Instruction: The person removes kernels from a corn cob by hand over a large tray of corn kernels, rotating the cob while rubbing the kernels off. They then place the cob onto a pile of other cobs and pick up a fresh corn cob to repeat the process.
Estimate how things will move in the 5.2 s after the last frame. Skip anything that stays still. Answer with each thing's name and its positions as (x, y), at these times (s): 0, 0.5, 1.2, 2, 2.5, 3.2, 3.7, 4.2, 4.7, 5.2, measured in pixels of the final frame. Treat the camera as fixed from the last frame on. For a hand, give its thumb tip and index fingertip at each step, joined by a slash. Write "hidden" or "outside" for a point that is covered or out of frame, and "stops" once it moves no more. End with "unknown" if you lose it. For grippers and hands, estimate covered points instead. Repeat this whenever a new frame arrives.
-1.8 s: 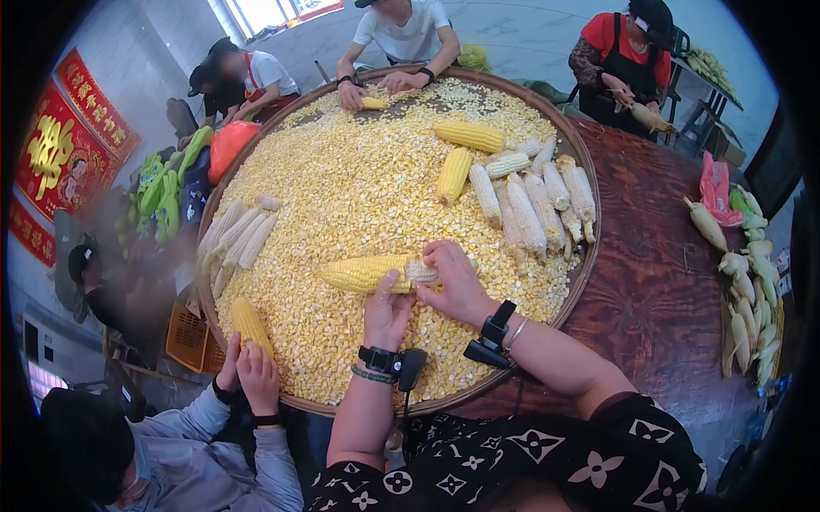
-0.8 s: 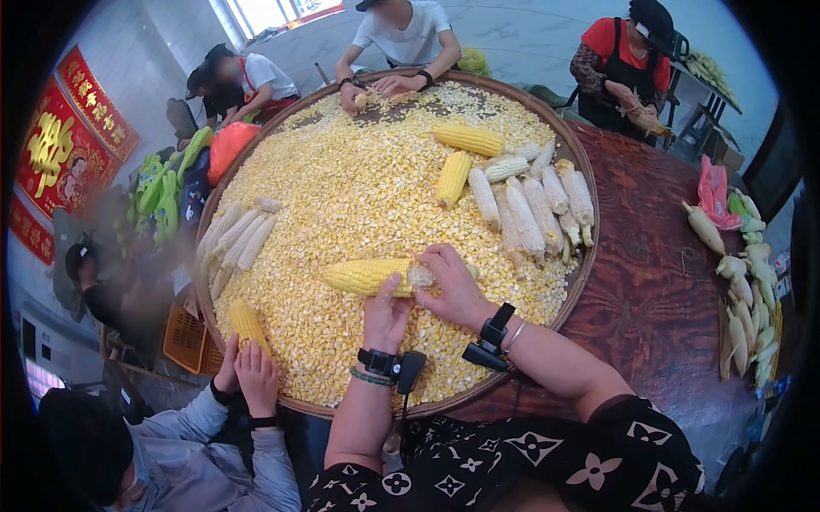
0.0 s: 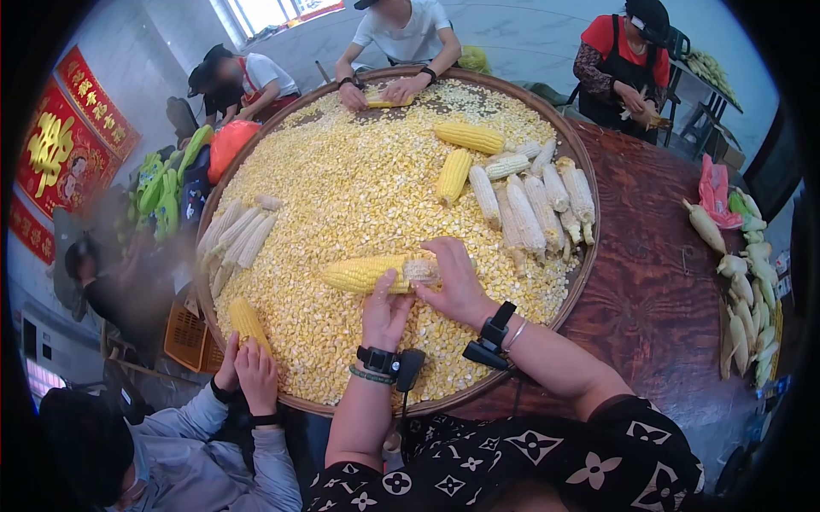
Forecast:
right hand: (421, 280)/(429, 248) (419, 284)/(424, 254) (420, 286)/(431, 268) (420, 284)/(424, 258) (418, 286)/(417, 244) (419, 287)/(425, 264) (419, 288)/(424, 264) (420, 288)/(426, 264) (418, 289)/(418, 256) (417, 293)/(408, 256)

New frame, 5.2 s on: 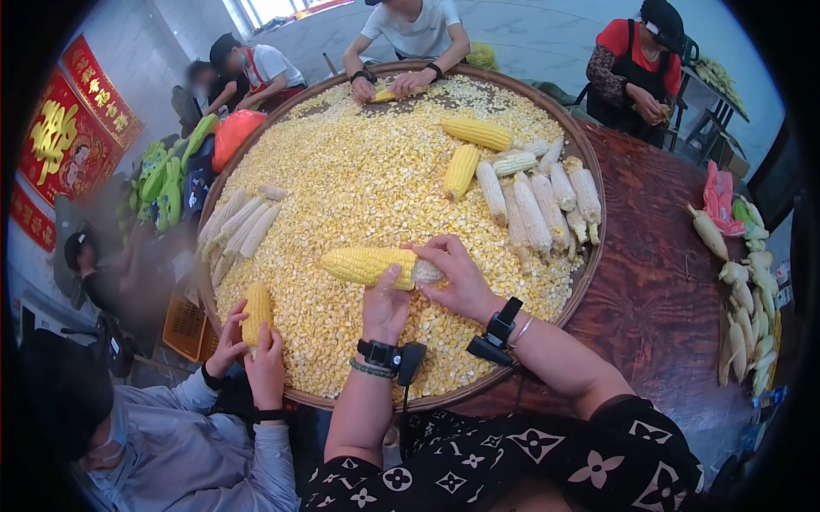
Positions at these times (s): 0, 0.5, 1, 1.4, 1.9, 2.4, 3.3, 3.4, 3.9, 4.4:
right hand: (422, 287)/(415, 249) (423, 284)/(423, 252) (426, 287)/(434, 263) (421, 290)/(432, 272) (421, 287)/(416, 253) (420, 285)/(422, 254) (422, 289)/(423, 267) (422, 286)/(420, 260) (422, 287)/(424, 274) (426, 282)/(432, 245)

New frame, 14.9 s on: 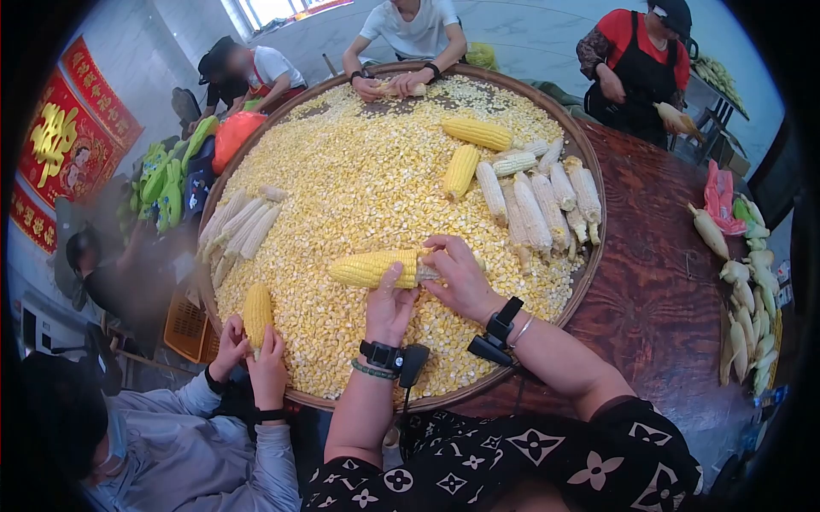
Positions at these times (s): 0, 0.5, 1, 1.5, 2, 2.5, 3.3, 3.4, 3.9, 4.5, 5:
right hand: (429, 282)/(430, 262) (429, 282)/(427, 255) (428, 282)/(427, 255) (427, 276)/(433, 246) (428, 279)/(432, 248) (427, 276)/(431, 245) (428, 279)/(432, 251) stops

